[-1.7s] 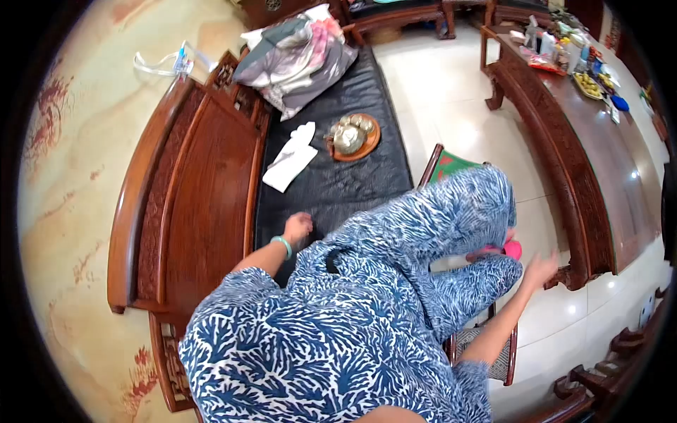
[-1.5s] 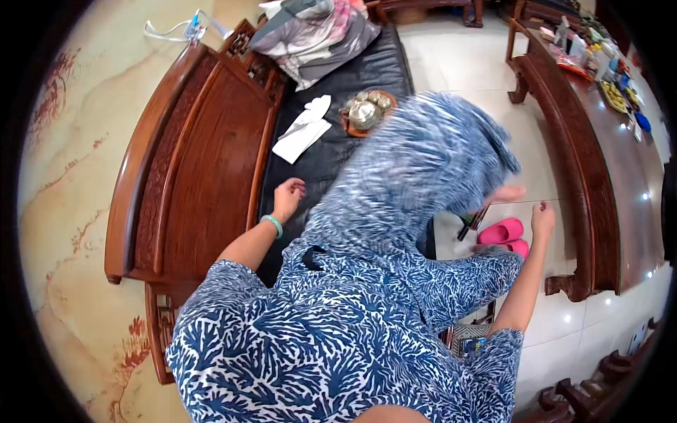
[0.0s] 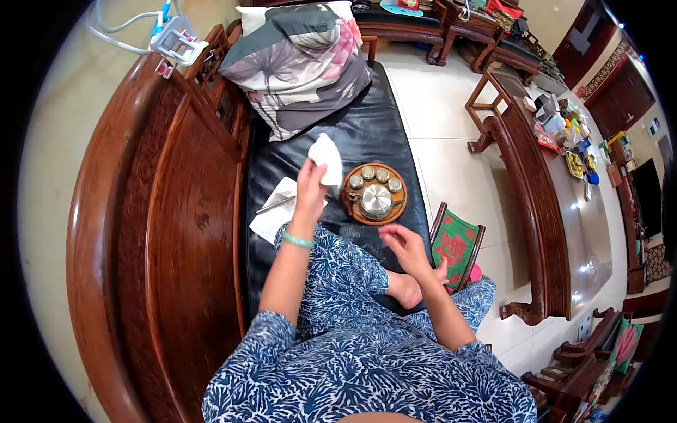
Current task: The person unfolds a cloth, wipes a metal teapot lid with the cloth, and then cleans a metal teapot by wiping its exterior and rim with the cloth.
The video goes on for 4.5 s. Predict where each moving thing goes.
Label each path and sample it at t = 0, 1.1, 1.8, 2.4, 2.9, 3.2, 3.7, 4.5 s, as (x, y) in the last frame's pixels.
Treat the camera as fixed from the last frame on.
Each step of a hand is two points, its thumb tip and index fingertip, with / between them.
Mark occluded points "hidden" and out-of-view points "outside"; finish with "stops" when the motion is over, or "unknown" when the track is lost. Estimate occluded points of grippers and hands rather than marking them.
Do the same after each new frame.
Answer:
white glove-shaped cloth: (327, 160) (422, 237) (412, 239) (438, 249) (440, 267) (435, 263) (441, 219) (485, 231)
round metal teapot lid: (377, 200) (377, 200) (377, 200) (377, 200) (382, 199) (382, 195) (421, 220) (495, 243)
left hand: (323, 166)/(324, 155) (404, 232)/(376, 207) (394, 225)/(405, 217) (366, 211)/(362, 200) (371, 195)/(369, 188) (371, 190)/(369, 188) (394, 203)/(393, 197) (465, 227)/(467, 221)
right hand: (386, 238)/(382, 229) (418, 243)/(423, 230) (438, 234)/(437, 224) (436, 257)/(432, 239) (441, 274)/(437, 256) (442, 265)/(437, 249) (438, 227)/(440, 212) (469, 228)/(479, 218)

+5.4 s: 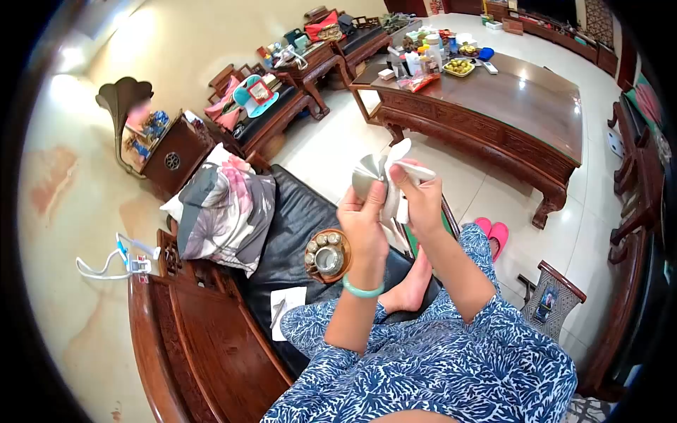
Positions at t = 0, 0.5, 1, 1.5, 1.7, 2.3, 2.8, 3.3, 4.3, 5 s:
white glove-shaped cloth: (398, 176) (420, 162) (390, 188) (392, 195) (384, 208) (383, 209) (377, 216) (379, 220) (364, 226) (372, 228)
round metal teapot lid: (370, 176) (414, 185) (363, 190) (369, 203) (360, 205) (361, 216) (364, 229) (345, 216) (339, 222) (349, 229)
left hand: (376, 182)/(373, 172) (419, 192)/(418, 177) (378, 199)/(374, 188) (381, 212)/(379, 197) (368, 214)/(372, 201) (371, 219)/(373, 208) (370, 224)/(370, 214) (356, 222)/(356, 215) (342, 227)/(342, 219) (345, 228)/(349, 229)
right hand: (390, 169)/(389, 166) (418, 173)/(416, 168) (384, 190)/(386, 188) (383, 181)/(382, 180) (380, 193)/(381, 189) (371, 199)/(366, 202) (367, 214)/(365, 211) (366, 205)/(368, 204) (352, 202)/(355, 204) (360, 209)/(363, 210)

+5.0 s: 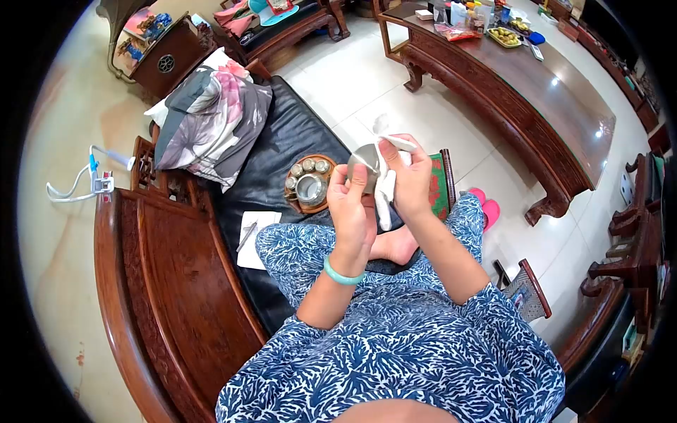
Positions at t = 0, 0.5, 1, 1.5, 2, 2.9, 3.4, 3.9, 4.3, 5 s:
white glove-shaped cloth: (387, 172) (387, 164) (383, 173) (381, 184) (383, 173) (378, 180) (381, 171) (359, 181) (359, 214) (376, 198)
round metal teapot lid: (366, 167) (364, 155) (362, 160) (359, 156) (360, 163) (352, 163) (354, 163) (338, 190) (337, 185) (349, 189)
left hand: (356, 163)/(360, 166) (362, 157)/(360, 150) (351, 160)/(354, 161) (347, 164)/(350, 165) (353, 167)/(349, 165) (335, 162)/(343, 160) (343, 165)/(345, 166) (299, 183)/(335, 161) (291, 180)/(341, 149) (311, 168)/(355, 150)
right hand: (381, 145)/(382, 147) (377, 139)/(378, 135) (377, 148)/(378, 149) (371, 157)/(375, 160) (368, 152)/(372, 149) (367, 174)/(368, 168) (373, 156)/(377, 156) (353, 177)/(354, 172) (362, 212)/(352, 198) (371, 190)/(371, 174)

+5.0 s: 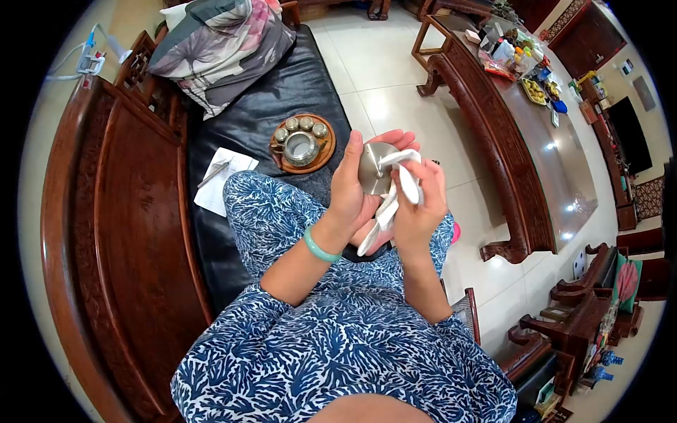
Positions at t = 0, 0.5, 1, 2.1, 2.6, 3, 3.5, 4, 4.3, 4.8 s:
white glove-shaped cloth: (399, 188) (378, 195) (409, 210) (377, 178) (429, 64) (466, 58) (438, 115) (457, 113) (457, 122) (432, 113)
round metal teapot lid: (378, 168) (378, 165) (373, 161) (382, 147) (405, 69) (436, 56) (438, 70) (439, 123) (447, 126) (424, 103)
left hand: (348, 130)/(398, 133) (352, 139)/(386, 133) (326, 135)/(386, 121) (352, 127)/(385, 114) (389, 20)/(417, 9) (429, 6)/outside (420, 30)/(444, 28) (434, 81)/(449, 94) (449, 123)/(453, 77) (430, 111)/(424, 70)
right hand: (396, 178)/(405, 162) (384, 189)/(386, 175) (415, 184)/(424, 170) (390, 183)/(384, 157) (436, 89)/(438, 59) (463, 92)/(471, 62) (452, 119)/(454, 90) (449, 112)/(464, 98) (446, 111)/(464, 97) (431, 105)/(439, 91)

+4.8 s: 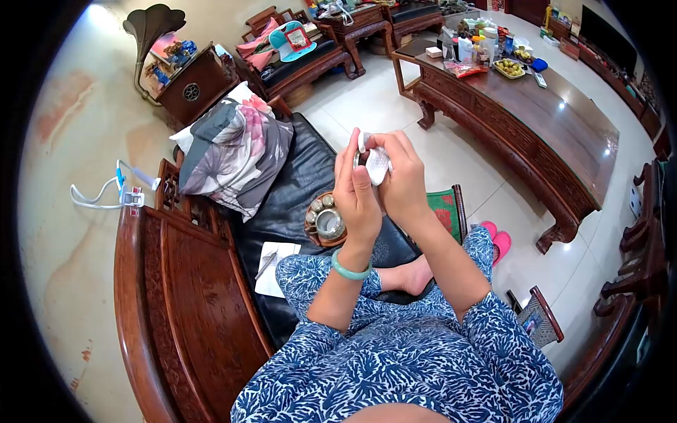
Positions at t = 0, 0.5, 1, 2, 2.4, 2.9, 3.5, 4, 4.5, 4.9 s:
white glove-shaped cloth: (377, 163) (376, 167) (381, 203) (384, 206) (388, 215) (406, 218) (427, 220) (421, 217) (434, 219) (412, 231)
round metal teapot lid: (360, 162) (362, 178) (349, 182) (352, 189) (355, 190) (345, 177) (361, 170) (361, 173) (378, 179) (386, 187)
left hand: (356, 169)/(356, 133) (329, 176)/(356, 153) (306, 196)/(338, 168) (302, 192)/(333, 177) (307, 191)/(340, 177) (318, 174)/(323, 168) (334, 168)/(337, 153) (326, 171)/(343, 150) (346, 172)/(361, 143) (345, 175)/(379, 145)
right hand: (373, 157)/(372, 144) (378, 165)/(378, 160) (371, 179)/(370, 184) (386, 198)/(379, 188) (384, 206)/(380, 197) (399, 185)/(395, 182) (426, 187)/(403, 179) (418, 204)/(407, 192) (426, 207)/(429, 172) (400, 220)/(402, 203)

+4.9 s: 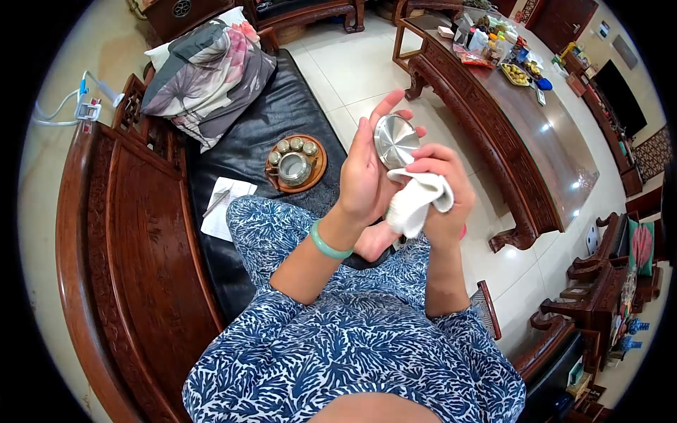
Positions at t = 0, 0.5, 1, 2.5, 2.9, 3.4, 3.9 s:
white glove-shaped cloth: (416, 199) (409, 202) (407, 204) (404, 172) (431, 174) (386, 132) (381, 10)
round metal teapot lid: (397, 143) (406, 148) (404, 152) hidden (390, 151) (355, 140) outside
left hand: (355, 115)/(399, 96) (356, 144)/(423, 123) (399, 154)/(412, 112) (380, 166)/(375, 132) (381, 165)/(377, 145) (359, 146)/(361, 128) (329, 25)/outside
right hand: (404, 184)/(413, 166) (397, 179)/(409, 166) (394, 179)/(407, 159) (412, 172)/(412, 163) (436, 155)/(426, 149) (371, 123)/(370, 109) outside

